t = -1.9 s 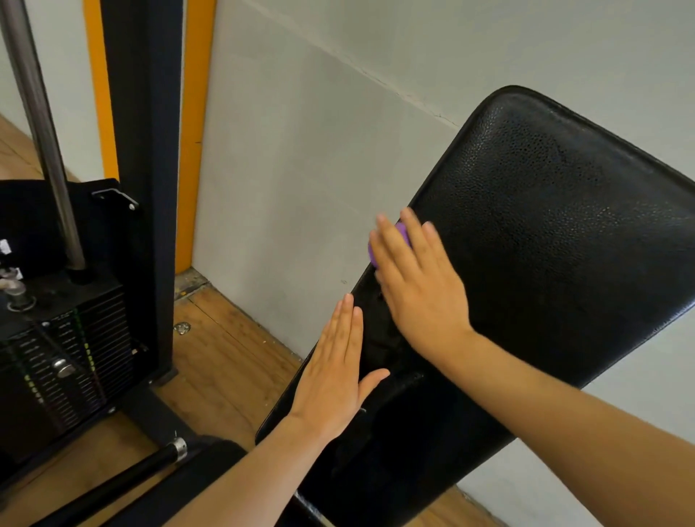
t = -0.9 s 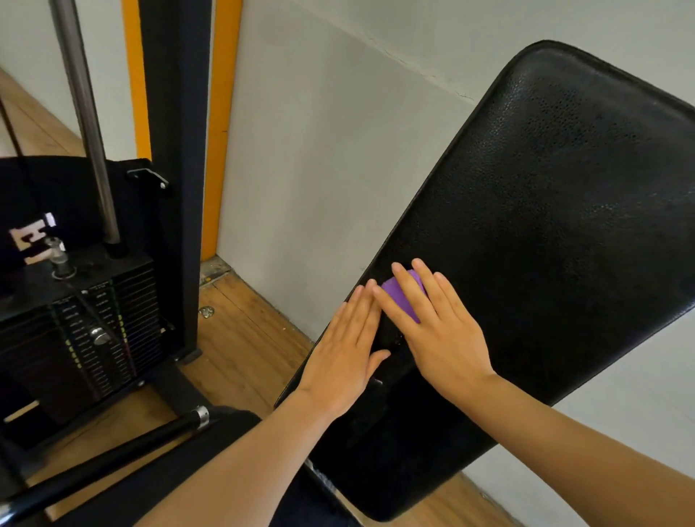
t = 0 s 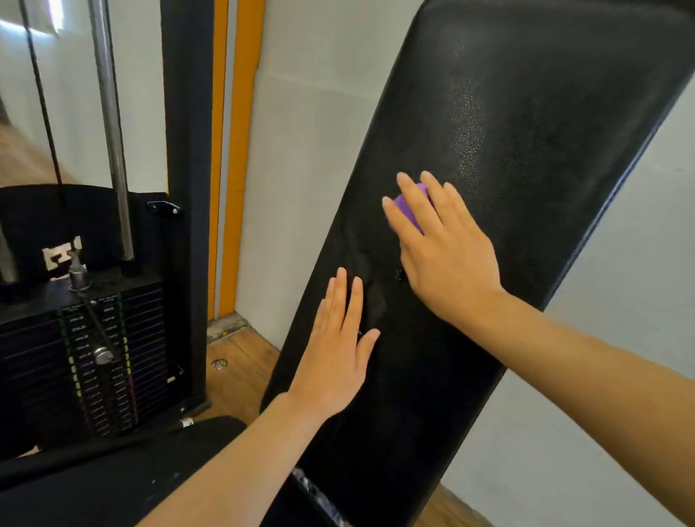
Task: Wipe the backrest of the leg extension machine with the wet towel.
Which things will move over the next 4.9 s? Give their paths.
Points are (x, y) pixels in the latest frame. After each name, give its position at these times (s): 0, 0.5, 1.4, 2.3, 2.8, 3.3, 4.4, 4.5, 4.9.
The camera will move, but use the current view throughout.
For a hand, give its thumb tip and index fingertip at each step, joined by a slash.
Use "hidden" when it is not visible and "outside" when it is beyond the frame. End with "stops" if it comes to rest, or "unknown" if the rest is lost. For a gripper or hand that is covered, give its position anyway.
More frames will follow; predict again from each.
small purple towel: (414, 206) (425, 287) (408, 398) (397, 413) (378, 470) (366, 493) (411, 390) (391, 402) (367, 441)
left hand: (380, 328)/(358, 275) (372, 341)/(354, 288) (380, 369)/(356, 320) (385, 395)/(360, 332) (386, 387)/(361, 329) (383, 383)/(360, 322) (334, 437)/(323, 383) (333, 438)/(322, 386) (314, 441)/(307, 390)
right hand: (406, 239)/(397, 190) (428, 308)/(415, 274) (394, 424)/(402, 379) (398, 428)/(397, 388) (376, 488)/(373, 442) (378, 522)/(353, 486) (403, 401)/(410, 362) (366, 428)/(375, 386) (379, 461)/(350, 435)

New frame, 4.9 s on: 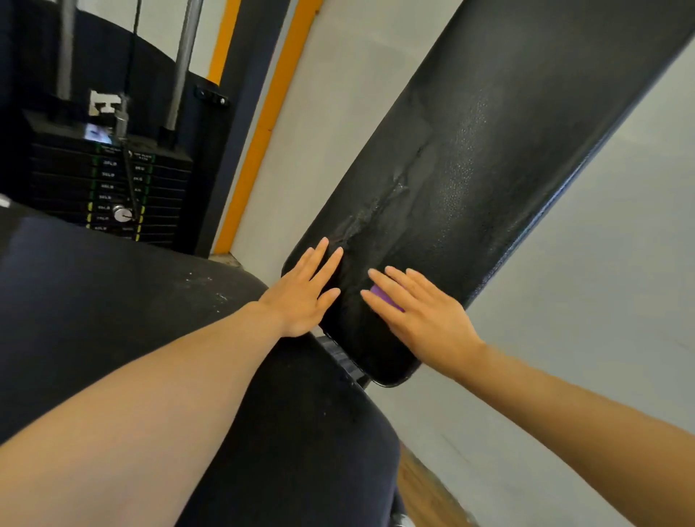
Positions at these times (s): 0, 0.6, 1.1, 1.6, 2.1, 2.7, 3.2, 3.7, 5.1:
small purple towel: (388, 294) (398, 265) (405, 274) (422, 229) (433, 217) (409, 168) (405, 130) (402, 115) (380, 157)
left hand: (337, 289)/(338, 245) (360, 287)/(338, 248) (367, 277)/(337, 242) (371, 273)/(352, 239) (387, 264)/(365, 228) (394, 248)/(372, 212) stops
right hand: (394, 316)/(374, 284) (406, 278)/(399, 246) (405, 282)/(405, 260) (413, 249)/(417, 215) (417, 248)/(423, 213) (400, 199)/(393, 161) (394, 160)/(396, 129) (397, 133)/(402, 119) (376, 176)/(366, 155)

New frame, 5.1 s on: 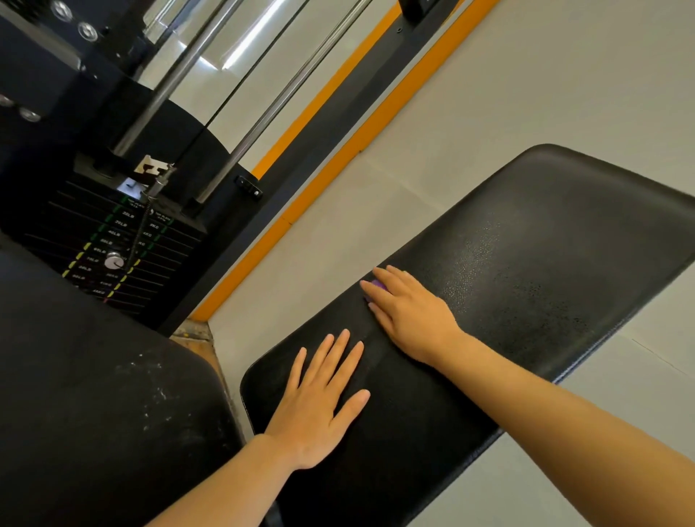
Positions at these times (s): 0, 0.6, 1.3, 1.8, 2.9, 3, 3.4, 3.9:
small purple towel: (381, 288) (401, 360) (416, 289) (431, 303) (381, 339) (330, 401) (347, 373) (317, 392)
left hand: (367, 389)/(361, 339) (345, 398)/(335, 341) (346, 392)/(337, 342) (339, 386)/(338, 343) (279, 409)/(314, 358) (279, 410)/(313, 358) (274, 410)/(307, 360) (241, 414)/(239, 361)
right hand: (373, 305)/(368, 281) (403, 383)/(391, 349) (413, 310)/(412, 283) (428, 321)/(433, 295) (370, 367)/(379, 332) (309, 435)/(316, 386) (339, 402)/(342, 364) (304, 419)/(298, 368)

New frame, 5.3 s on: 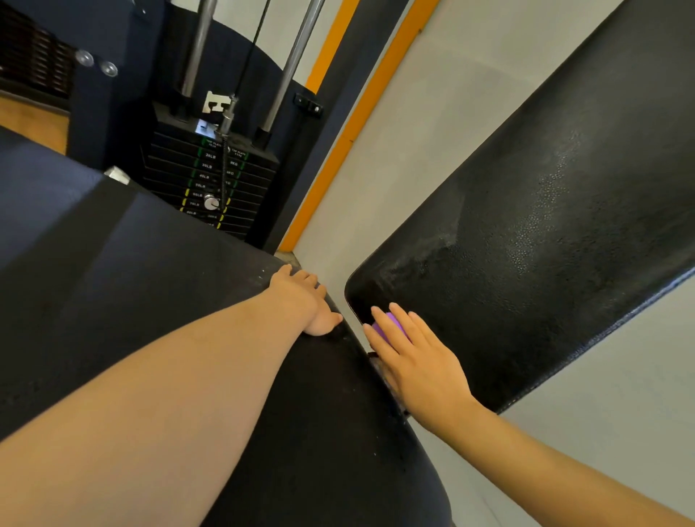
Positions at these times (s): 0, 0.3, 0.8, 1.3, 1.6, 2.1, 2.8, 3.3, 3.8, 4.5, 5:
small purple towel: (389, 327) (368, 267) (364, 294) (363, 293) (393, 240) (388, 246) (412, 286) (412, 272) (425, 268) (407, 237) (447, 260)
left hand: (339, 313)/(322, 279) (342, 313)/(324, 277) (341, 317)/(327, 284) (341, 319)/(327, 286) (340, 315)/(326, 284) (340, 316)/(325, 285) (341, 316)/(325, 284) (349, 327)/(324, 285) stops
right hand: (384, 382)/(374, 334) (350, 280)/(345, 248) (359, 324)/(344, 292) (356, 322)/(342, 287) (393, 268)/(394, 233) (374, 268)/(380, 235) (412, 329)/(407, 281) (416, 305)/(406, 264) (415, 312)/(414, 265) (417, 266)/(407, 241) (432, 301)/(436, 254)

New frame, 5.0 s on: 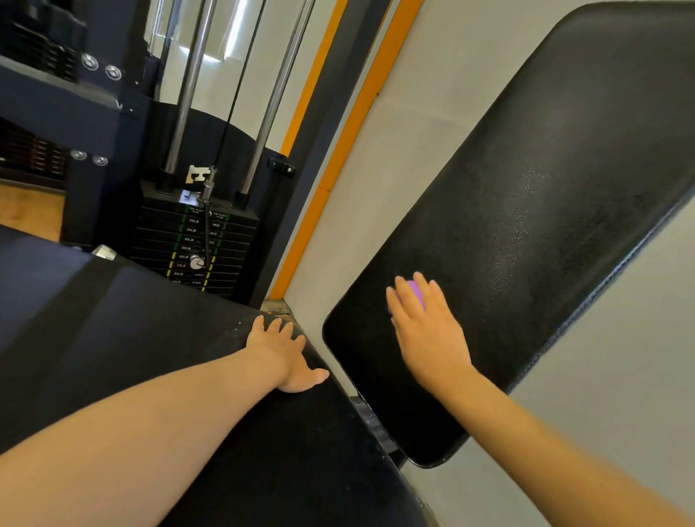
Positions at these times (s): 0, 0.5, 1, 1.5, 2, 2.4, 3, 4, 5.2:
small purple towel: (409, 294) (457, 246) (405, 314) (433, 312) (611, 172) outside outside outside outside
left hand: (326, 367)/(303, 332) (329, 367)/(309, 330) (337, 361)/(328, 317) (402, 307)/(384, 274) (578, 144)/(532, 128) outside outside outside outside
right hand: (401, 334)/(399, 291) (462, 279)/(457, 242) (404, 350)/(391, 305) (441, 380)/(427, 323) (616, 203)/(593, 157) outside outside outside outside

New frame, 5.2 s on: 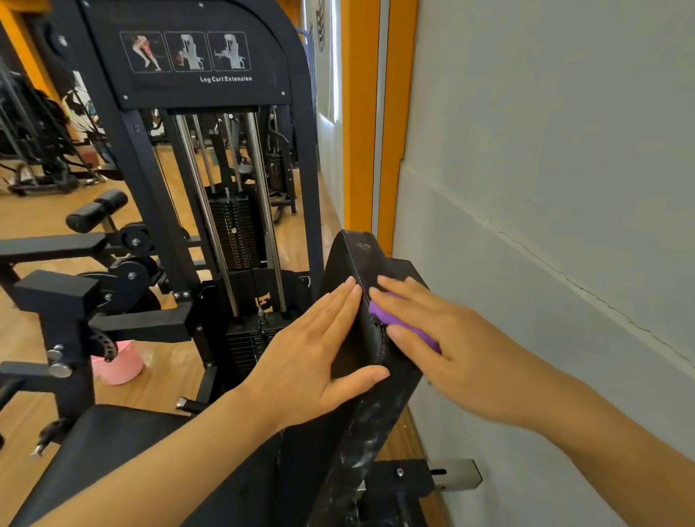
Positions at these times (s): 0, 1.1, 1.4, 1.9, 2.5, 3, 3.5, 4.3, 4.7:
small purple towel: (402, 324) (359, 247) (353, 244) (358, 253) (368, 254) (365, 249) (357, 238) (392, 283) (425, 334)
left hand: (384, 357)/(358, 281) (400, 314)/(375, 287) (399, 311)/(375, 285) (403, 314)/(373, 282) (398, 318)/(363, 285) (398, 318)/(363, 286) (396, 321)/(365, 286) (396, 324)/(371, 285) (389, 349)/(383, 289)
right hand: (382, 323)/(362, 276) (358, 243)/(340, 232) (353, 239)/(334, 231) (358, 243)/(335, 228) (369, 248)/(343, 226) (363, 251)/(346, 225) (354, 241)/(346, 243) (383, 281)/(366, 247) (405, 334)/(402, 281)

